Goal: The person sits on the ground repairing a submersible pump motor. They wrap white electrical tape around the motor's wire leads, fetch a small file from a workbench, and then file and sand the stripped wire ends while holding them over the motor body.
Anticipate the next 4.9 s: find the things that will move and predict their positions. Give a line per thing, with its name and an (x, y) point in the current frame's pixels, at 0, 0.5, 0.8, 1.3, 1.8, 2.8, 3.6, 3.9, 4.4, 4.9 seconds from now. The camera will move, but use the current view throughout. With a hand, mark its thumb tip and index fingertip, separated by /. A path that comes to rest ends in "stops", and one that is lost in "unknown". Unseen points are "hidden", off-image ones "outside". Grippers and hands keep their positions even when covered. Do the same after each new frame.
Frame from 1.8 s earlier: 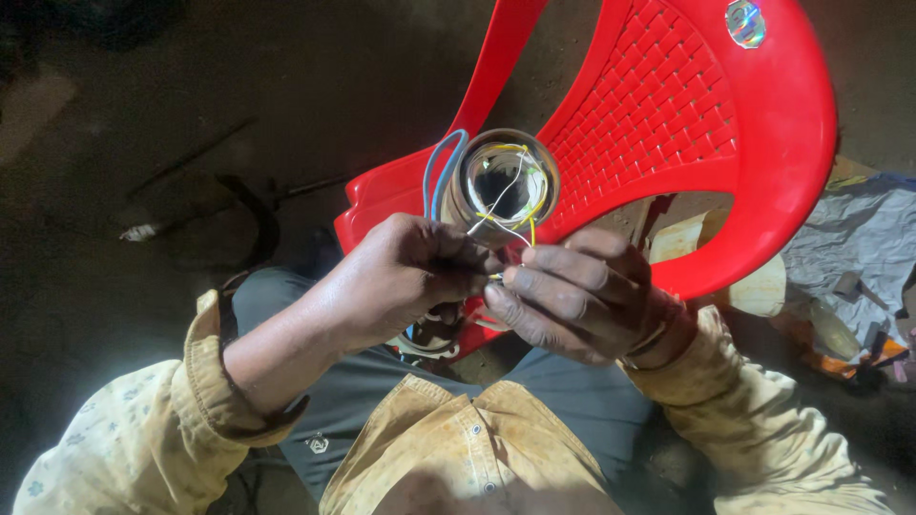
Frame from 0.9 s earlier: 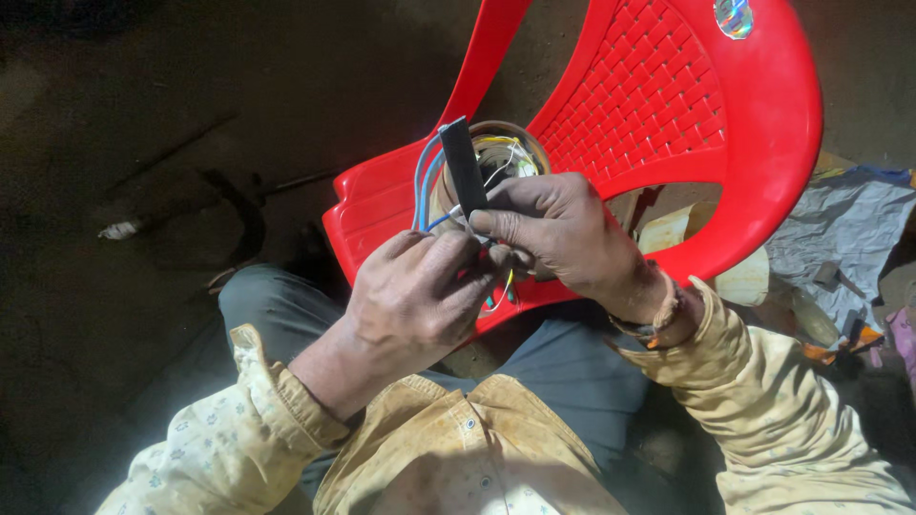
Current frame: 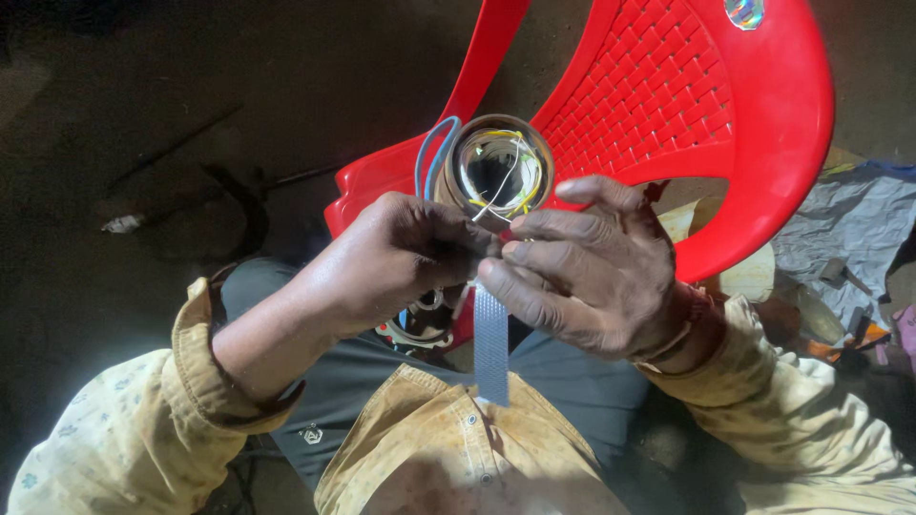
strip of dark insulating tape: (491, 336) (470, 160) (472, 177) (484, 227) (527, 234) (485, 222) (558, 214) (528, 172) (485, 224) (525, 337)
motor wire leads with blue cable: (484, 246) (470, 233) (478, 234) (473, 248) (487, 240) (489, 261) (516, 245) (501, 238) (504, 267) (504, 260)
left hand: (482, 273)/(501, 257) (491, 283)/(509, 242) (479, 271)/(492, 244) (474, 273)/(495, 266) (497, 273)/(506, 249) (484, 281)/(495, 274) (502, 264)/(514, 256) (498, 270)/(509, 228) (473, 275)/(488, 259) (484, 272)/(502, 262)
right hand: (507, 269)/(493, 264) (492, 207)/(492, 225) (506, 239)/(490, 182) (503, 266)/(487, 254) (507, 239)/(505, 225) (516, 253)/(502, 236) (529, 209)/(538, 194) (512, 209)/(515, 188) (522, 275)/(507, 211) (516, 290)/(509, 296)

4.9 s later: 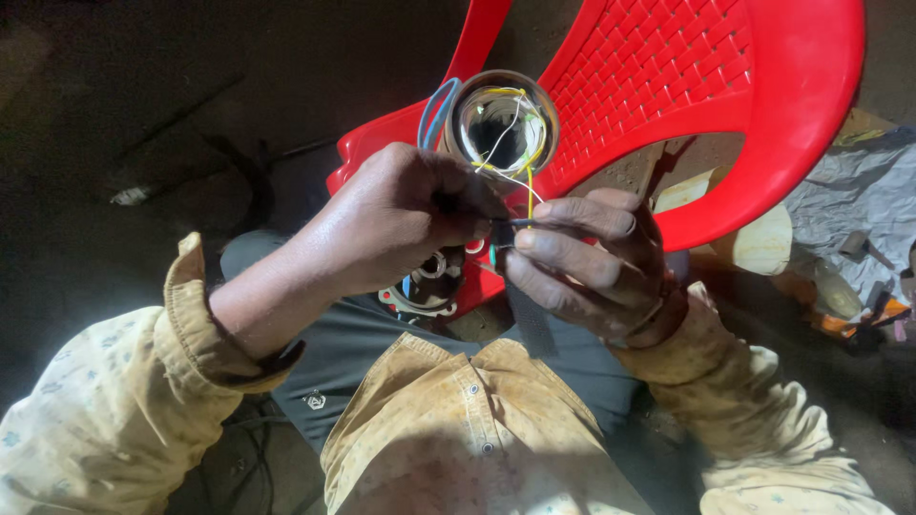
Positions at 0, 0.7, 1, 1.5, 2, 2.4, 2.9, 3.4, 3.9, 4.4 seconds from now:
strip of dark insulating tape: (524, 298) (540, 137) (512, 146) (488, 244) (576, 223) (519, 151) (494, 232) (554, 305) (532, 146) (481, 197)
motor wire leads with blue cable: (504, 220) (498, 210) (485, 208) (479, 235) (503, 220) (494, 213) (497, 235) (510, 223) (498, 209) (496, 225)
left hand: (483, 233)/(502, 223) (485, 243)/(500, 198) (454, 251)/(475, 204) (469, 252)/(486, 239) (487, 252)/(507, 239) (474, 243)/(484, 198) (469, 253)/(487, 239) (484, 238)/(508, 221) (487, 230)/(492, 194) (479, 243)/(486, 229)
right hand: (515, 251)/(507, 255) (507, 166)/(506, 150) (496, 190)/(504, 152) (493, 219)/(491, 210) (536, 200)/(542, 181) (490, 170)/(488, 163) (509, 224)/(500, 183) (515, 266)/(518, 250) (506, 162)/(507, 145) (502, 209)/(497, 141)

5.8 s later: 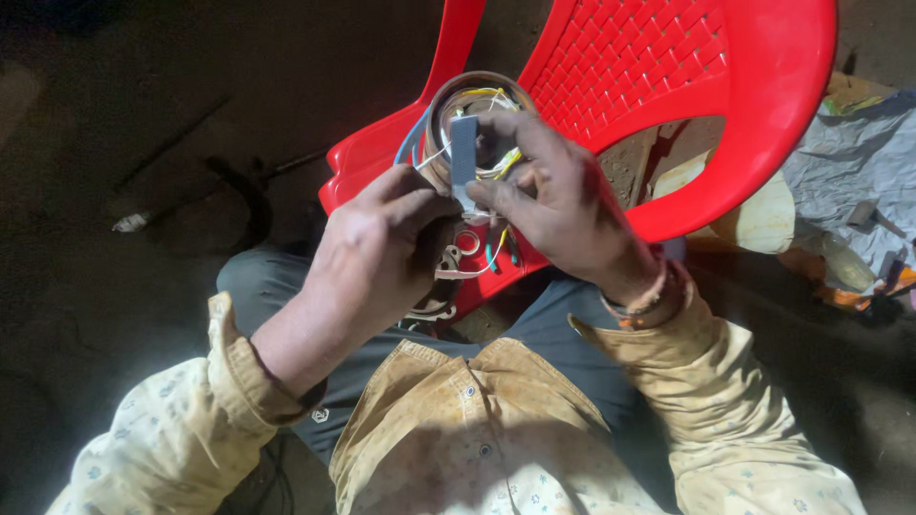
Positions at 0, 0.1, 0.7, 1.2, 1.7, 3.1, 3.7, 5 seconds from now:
strip of dark insulating tape: (462, 154) (452, 186) (492, 297) (492, 143) (442, 186) (446, 154) (495, 292) (490, 291)
left hand: (448, 241)/(453, 215) (453, 242)/(451, 229) (460, 233)/(482, 211) (453, 235)/(459, 191) (450, 241)/(447, 220) (439, 243)/(446, 213) (440, 228)/(456, 216) (443, 237)/(458, 222)
right hand: (476, 197)/(472, 139) (488, 226)/(478, 144) (490, 267)/(491, 278) (475, 164)/(475, 153) (485, 226)/(480, 144) (460, 192)/(457, 135) (482, 255)/(476, 254) (469, 246)/(463, 244)

